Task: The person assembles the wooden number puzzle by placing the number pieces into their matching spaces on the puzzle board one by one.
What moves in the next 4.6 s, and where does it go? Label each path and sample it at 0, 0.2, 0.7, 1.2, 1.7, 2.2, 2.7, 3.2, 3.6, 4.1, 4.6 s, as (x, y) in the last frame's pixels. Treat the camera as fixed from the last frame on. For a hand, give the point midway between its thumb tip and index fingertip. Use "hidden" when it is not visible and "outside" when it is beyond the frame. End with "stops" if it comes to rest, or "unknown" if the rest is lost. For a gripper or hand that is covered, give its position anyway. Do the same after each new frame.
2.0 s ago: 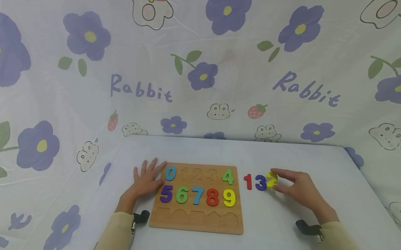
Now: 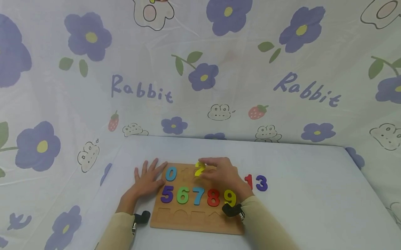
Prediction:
purple number 3 piece: (262, 183) (262, 183) (262, 183) (262, 183) (262, 183) (262, 183) (262, 183) (262, 183) (261, 182) (262, 181) (249, 175)
right hand: (203, 164) (201, 166) (200, 169) (199, 170) (207, 169) (227, 170) (248, 174) (260, 176) (259, 176) (259, 175) (247, 170)

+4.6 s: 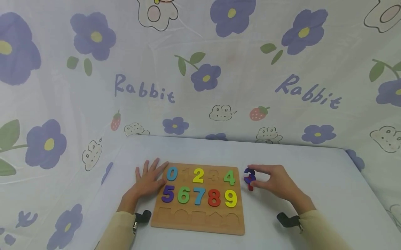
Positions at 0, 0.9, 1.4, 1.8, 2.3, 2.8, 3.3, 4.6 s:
purple number 3 piece: (250, 176) (219, 174) (214, 176) stops
right hand: (248, 171) (219, 169) (214, 171) (214, 172) (214, 172) (221, 170) (239, 173) (247, 176)

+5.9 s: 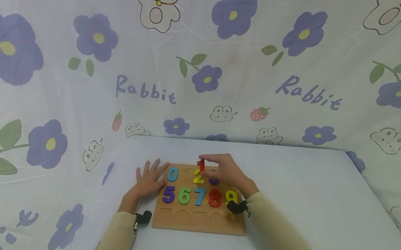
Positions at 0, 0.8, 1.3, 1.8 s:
red number 1 piece: (201, 165) (187, 173) stops
right hand: (203, 162) (189, 168) (188, 170) (201, 168)

